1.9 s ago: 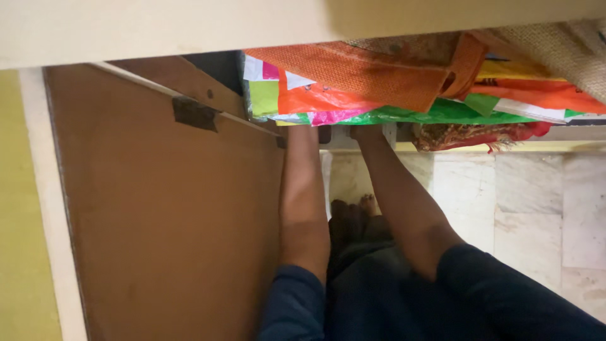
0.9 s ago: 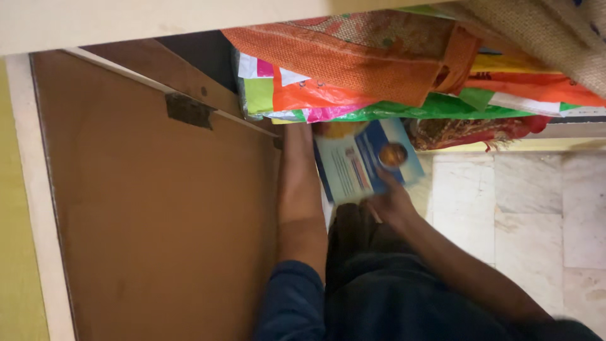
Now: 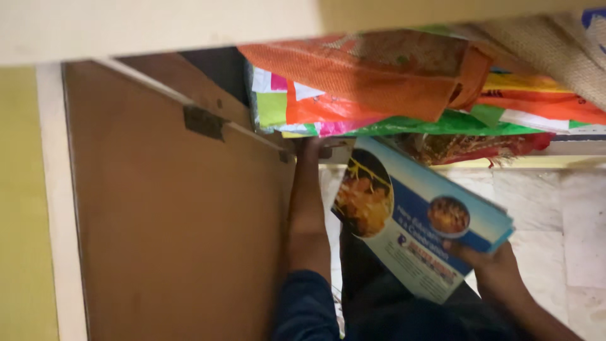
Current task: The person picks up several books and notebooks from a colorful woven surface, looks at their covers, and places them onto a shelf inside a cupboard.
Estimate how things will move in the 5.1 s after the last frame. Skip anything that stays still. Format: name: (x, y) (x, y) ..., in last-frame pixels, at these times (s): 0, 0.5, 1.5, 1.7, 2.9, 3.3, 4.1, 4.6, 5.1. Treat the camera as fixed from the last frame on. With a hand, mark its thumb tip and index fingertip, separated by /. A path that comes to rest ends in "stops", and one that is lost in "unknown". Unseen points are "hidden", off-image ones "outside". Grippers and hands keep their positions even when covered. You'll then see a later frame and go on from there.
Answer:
blue education booklet stack: (419, 216) (418, 197) hidden hidden (380, 123) (380, 123) hidden hidden hidden
left hand: (320, 115)/(310, 107) (315, 197)/(330, 191) (309, 81)/(306, 74) (314, 83)/(310, 77) (421, 214)/(403, 194) (578, 320)/(579, 301) outside outside outside
right hand: (446, 247)/(453, 223) (436, 208)/(434, 189) (369, 113)/(362, 116) (370, 122)/(365, 123) (461, 226)/(448, 225) outside outside outside outside

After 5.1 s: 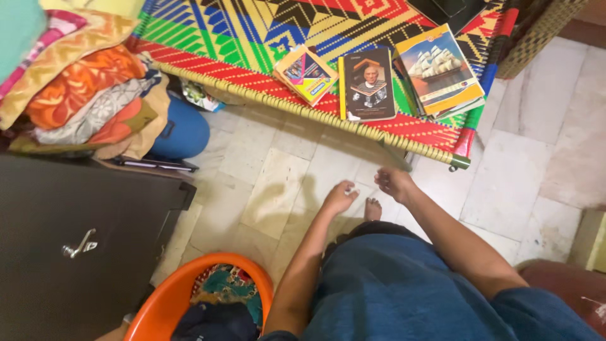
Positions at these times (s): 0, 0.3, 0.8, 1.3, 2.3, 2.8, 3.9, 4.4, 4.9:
yellow sailing ship notebook: (438, 68) (438, 68) (438, 68) (438, 68) (427, 72) (420, 75) (447, 59) (450, 62) (452, 34)
blue car notebook: hidden hidden hidden hidden (460, 43) (460, 43) (429, 89) (438, 84) (477, 61)
red motorcycle notebook: hidden hidden hidden hidden hidden hidden (440, 69) (448, 66) (422, 100)
left hand: (359, 192)/(353, 186) (365, 152)/(361, 148) (371, 99)/(369, 99) (395, 90)/(387, 89) (405, 88)/(394, 93) (397, 92)/(389, 98) (420, 50)/(422, 49) (418, 62)/(418, 53) (425, 53)/(423, 52)
right hand: (382, 169)/(379, 171) (382, 139)/(378, 143) (420, 111)/(418, 112) (433, 94)/(431, 100) (437, 77)/(466, 66) (435, 78)/(461, 67) (465, 66)/(469, 65) (459, 74)/(467, 72) (464, 6)/(486, 15)

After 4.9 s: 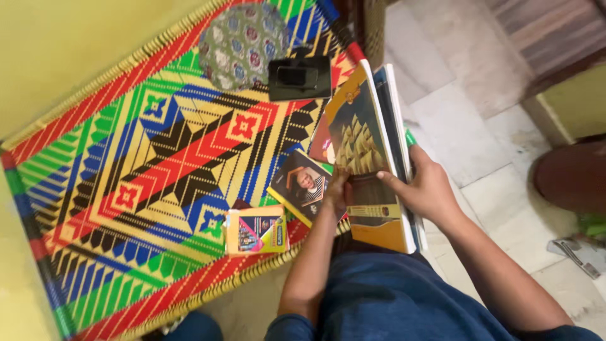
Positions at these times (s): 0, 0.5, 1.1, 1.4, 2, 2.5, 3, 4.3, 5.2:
yellow sailing ship notebook: (367, 156) (423, 218) outside outside outside outside outside outside outside
blue car notebook: (396, 142) (603, 301) outside outside outside outside outside outside outside
red motorcycle notebook: (387, 202) (424, 301) outside outside outside outside outside outside outside
left hand: (351, 168)/(342, 157) (385, 218)/(396, 206) outside outside outside outside outside outside outside
right hand: (386, 177)/(405, 163) outside outside outside outside outside outside outside outside

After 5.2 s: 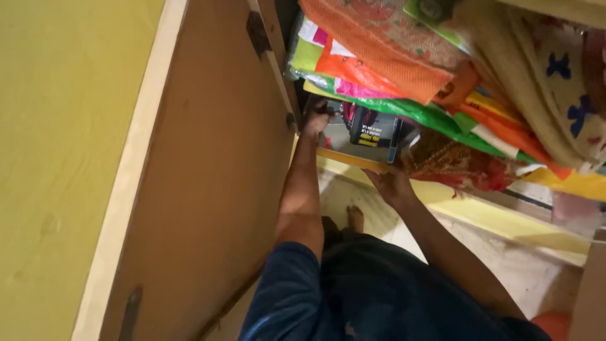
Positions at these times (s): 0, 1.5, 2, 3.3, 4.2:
yellow sailing ship notebook: (352, 161) (332, 116) (323, 196) (311, 283) (317, 286)
blue car notebook: (397, 137) (390, 121) (392, 143) (366, 179) (362, 177)
red motorcycle notebook: (360, 125) (352, 108) (346, 149) (336, 215) (336, 218)
left hand: (339, 108)/(331, 86) (353, 104)/(348, 100) (333, 185)/(316, 171) (315, 234)/(302, 207) (318, 236)/(304, 210)
right hand: (382, 163)/(382, 152) (373, 116)/(365, 119) (378, 156)/(371, 154) (390, 112)/(372, 108) (387, 107)/(375, 103)

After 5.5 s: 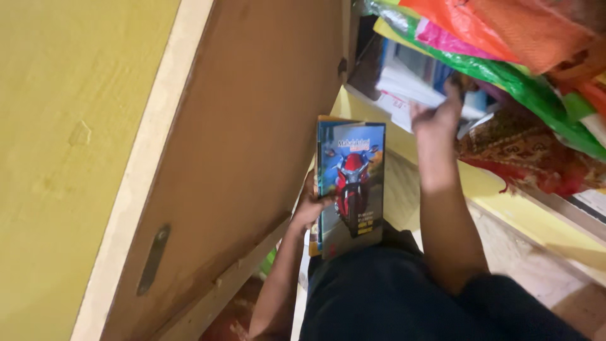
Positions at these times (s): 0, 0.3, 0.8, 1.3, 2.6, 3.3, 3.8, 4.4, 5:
blue education booklet stack: (428, 78) (427, 132) (487, 256) (496, 264) (452, 263) (405, 185) (418, 98) (400, 86) (415, 89)
yellow sailing ship notebook: (315, 248) (310, 245) (317, 225) (360, 164) (392, 104) stops
blue car notebook: (322, 161) (318, 164) (334, 143) (435, 129) hidden hidden hidden hidden hidden
red motorcycle notebook: (352, 188) (345, 197) (364, 190) (407, 99) (440, 92) (440, 92) hidden hidden hidden
left hand: (335, 199)/(322, 167) (333, 199)/(319, 167) (348, 181)/(339, 149) (365, 99)/(368, 72) (366, 116)/(364, 115) (358, 143)/(359, 132) (408, 6)/outside (399, 58)/(393, 39) (407, 59)/(404, 43)
right hand: (451, 83)/(443, 77) (451, 175)/(443, 158) (495, 305)/(494, 284) (492, 314)/(493, 294) (458, 308)/(459, 286) (417, 228)/(421, 211) (416, 107)/(415, 102) (451, 83)/(442, 85) (429, 117)/(430, 111)

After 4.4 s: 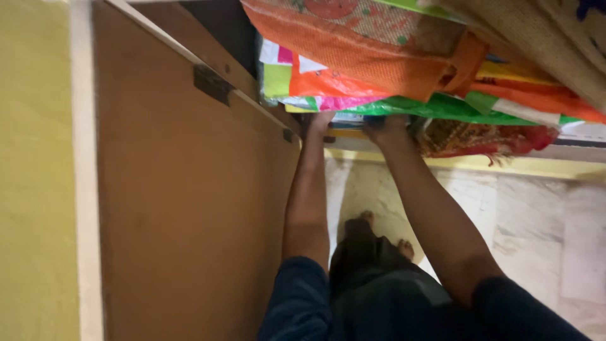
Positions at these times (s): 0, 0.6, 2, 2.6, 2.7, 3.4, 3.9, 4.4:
blue education booklet stack: (348, 120) (363, 116) (371, 112) stops
yellow sailing ship notebook: (347, 134) (347, 134) (347, 134) (359, 137) (358, 135) (368, 134) (364, 149) (374, 179)
left hand: (336, 96)/(324, 82) (344, 94)/(334, 81) (341, 109)/(312, 109) (319, 120)/(318, 113) (320, 121)/(319, 115) (353, 134)/(355, 130) (355, 119)/(353, 120) (353, 116)/(352, 115)
right hand: (390, 96)/(384, 100) (390, 130)/(388, 125) (393, 162)/(389, 158) (393, 141)/(397, 135) (395, 140)/(400, 133) (383, 134)/(386, 129) (379, 163)/(382, 156) (385, 234)/(382, 226)

